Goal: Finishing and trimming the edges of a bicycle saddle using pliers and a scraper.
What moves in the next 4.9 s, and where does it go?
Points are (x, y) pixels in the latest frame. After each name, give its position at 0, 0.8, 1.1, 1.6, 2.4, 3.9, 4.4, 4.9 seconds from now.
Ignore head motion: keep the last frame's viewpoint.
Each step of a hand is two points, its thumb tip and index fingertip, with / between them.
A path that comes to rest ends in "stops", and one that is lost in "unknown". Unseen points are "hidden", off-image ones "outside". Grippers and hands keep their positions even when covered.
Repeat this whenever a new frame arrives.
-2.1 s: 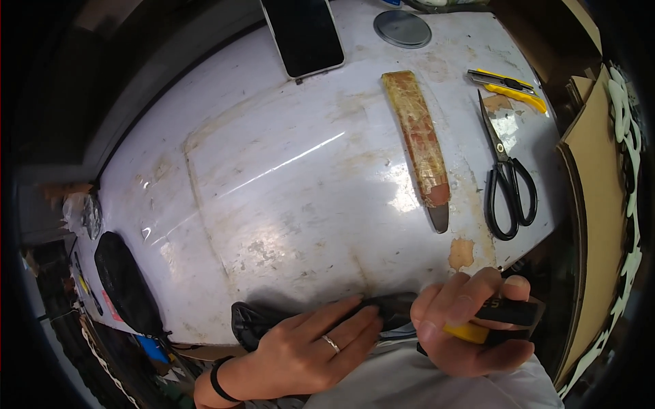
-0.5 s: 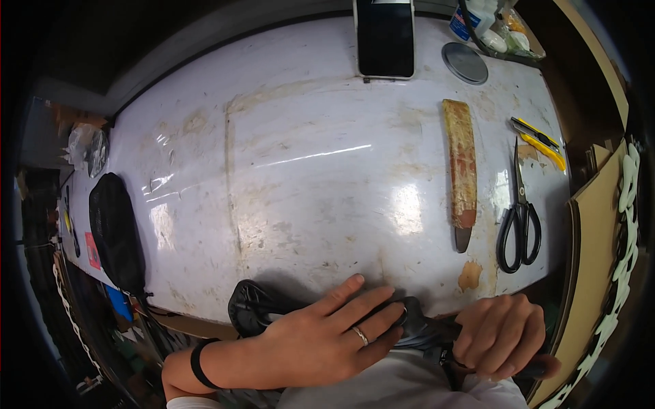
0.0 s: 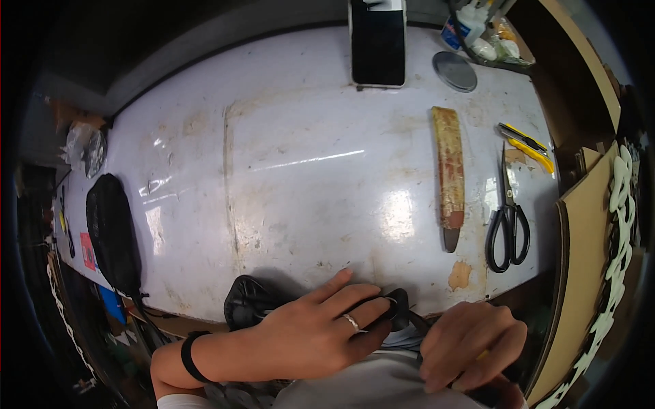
black bicycle saddle: (307, 310) (300, 304) (299, 303) (306, 295) (306, 286) (311, 301) (315, 294) (304, 308)
yellow and black pliers: (473, 363) (520, 214) stops
scraper with tape-wrapped handle: (450, 177) (453, 173) (460, 177) (495, 356) (379, 371) (400, 360) (385, 362) (370, 374)
left hand: (358, 341)/(381, 326) (342, 327)/(358, 315) (347, 324)/(354, 316) (351, 301)/(354, 295) (358, 296)/(361, 289) (315, 308)/(310, 296) (314, 307)/(310, 293) (314, 326)/(314, 316)
right hand: (515, 399)/(465, 383) (441, 217)/(464, 172) (445, 205)/(465, 160) (444, 373)/(464, 340) (334, 397)/(356, 382) (369, 391)/(375, 376) (356, 399)/(362, 388) (351, 403)/(357, 392)

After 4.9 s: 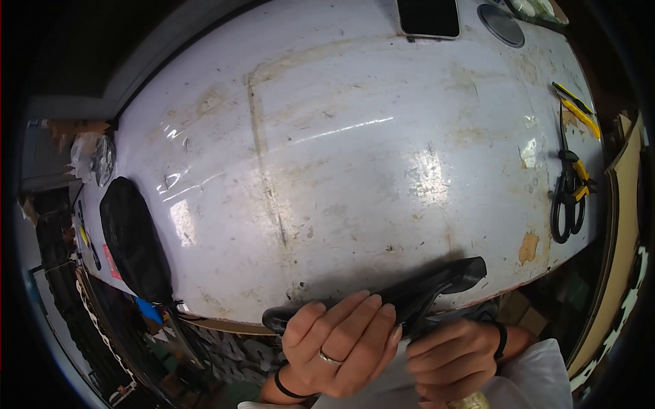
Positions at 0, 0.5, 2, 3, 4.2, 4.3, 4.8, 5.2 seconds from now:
black bicycle saddle: (374, 302) (378, 299) (387, 282) (368, 295) (388, 275) (387, 275) (374, 296) (386, 293)
scraper with tape-wrapped handle: (448, 368) (457, 367) (487, 362) (519, 336) (446, 355) (446, 355) (530, 329) (508, 346)
left hand: (386, 321)/(387, 310) (384, 310)/(386, 300) (430, 285)/(436, 281) (425, 309)/(440, 291) (432, 286)/(436, 280) (432, 286)/(436, 281) (426, 304)/(446, 292) (439, 292)/(450, 272)
right hand: (422, 398)/(429, 386) (420, 394)/(429, 379) (452, 407)/(472, 384) (469, 376)/(483, 358) (411, 391)/(433, 383) (411, 390)/(432, 382) (509, 355)/(510, 341) (474, 394)/(493, 366)

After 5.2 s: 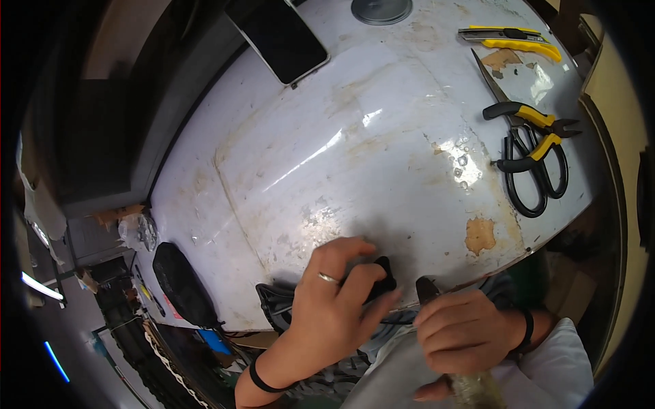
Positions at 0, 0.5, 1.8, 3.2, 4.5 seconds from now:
black bicycle saddle: (319, 297) (320, 292) (312, 293) (305, 291) (304, 297)
scraper with tape-wrapped handle: (457, 348) (399, 365) (448, 354) (432, 359) (432, 357)
left hand: (385, 292)/(378, 274) (378, 291)/(370, 293) (381, 314)/(374, 295) (382, 307)/(374, 293) (386, 320)/(389, 319)
right hand: (412, 394)/(431, 369) (359, 395)/(385, 390) (412, 386)/(432, 369) (403, 399)/(426, 376) (399, 392)/(427, 367)

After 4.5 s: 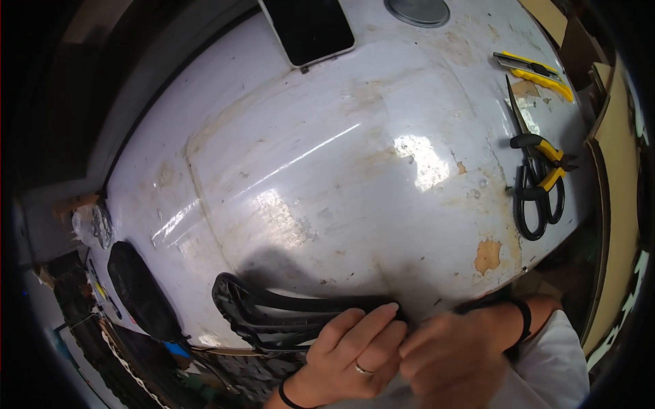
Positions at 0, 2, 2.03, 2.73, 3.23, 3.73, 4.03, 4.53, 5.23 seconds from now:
black bicycle saddle: (295, 318) (279, 299) (278, 297) (282, 298) (278, 303) stops
scraper with tape-wrapped handle: (450, 373) (457, 377) (459, 372) (466, 365) (453, 361) (417, 381) (409, 380) (420, 388) (409, 383)
left hand: (388, 339)/(394, 338) (381, 337)/(382, 341) (380, 335)/(381, 340) (373, 337)/(359, 325) (369, 333)/(362, 336) (371, 337)/(364, 343) (378, 339)/(371, 343) (382, 341)/(374, 340) (386, 345)/(379, 341)
right hand: outside/(446, 383) outside/(431, 390) outside/(431, 388) outside/(458, 386) (423, 402)/(447, 392) outside outside outside outside

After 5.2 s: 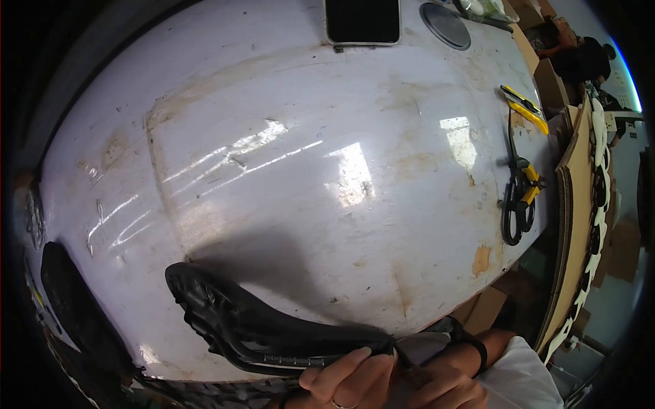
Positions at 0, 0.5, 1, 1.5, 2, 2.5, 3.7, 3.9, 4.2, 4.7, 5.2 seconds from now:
black bicycle saddle: (264, 331) (268, 317) (271, 329) (261, 331) (268, 341) (266, 336) (259, 315) (256, 316) (257, 314) (261, 314) (261, 310)
scraper with tape-wrapped handle: (430, 387) (457, 383) (475, 362) (461, 365) (454, 374) (428, 382) (498, 341) (492, 346) (492, 347) (504, 338) (451, 392)
left hand: (392, 357)/(391, 355) (390, 357)/(385, 346) (361, 360)/(369, 354) (368, 358)/(359, 350) (374, 349)/(372, 356) (383, 357)/(380, 356) (357, 345)/(361, 346) (354, 346)/(356, 351) (354, 345)/(364, 348) (352, 344)/(367, 345) (353, 341)/(359, 334)
right hand: outside outside/(469, 404) (488, 408)/(481, 383) outside/(463, 384) outside/(468, 400) outside (484, 384)/(471, 367) (485, 368)/(471, 362) (468, 363)/(472, 364) (532, 353)/(493, 352) outside/(414, 406)

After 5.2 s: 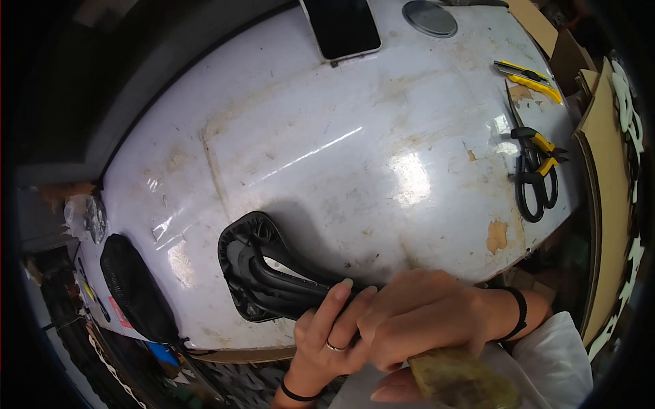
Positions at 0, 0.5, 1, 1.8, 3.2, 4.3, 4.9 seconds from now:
black bicycle saddle: (292, 279) (291, 286) (293, 283) (292, 279) (289, 273) (294, 258) (288, 273)
scraper with tape-wrapped handle: (435, 358) (511, 305) (485, 281) (448, 270) (393, 276) (501, 339) (445, 372)
left hand: (372, 315)/(377, 306) (383, 318)/(373, 313) (392, 319)/(376, 310) (390, 315)/(349, 309) (394, 313)/(357, 301) (313, 279)/(216, 261) (307, 298)/(262, 252)
right hand: (370, 390)/(396, 367) (491, 347)/(463, 325) (444, 301)/(433, 303) (382, 273)/(384, 279) (326, 279)/(369, 287) (457, 381)/(463, 336) outside/(434, 390)

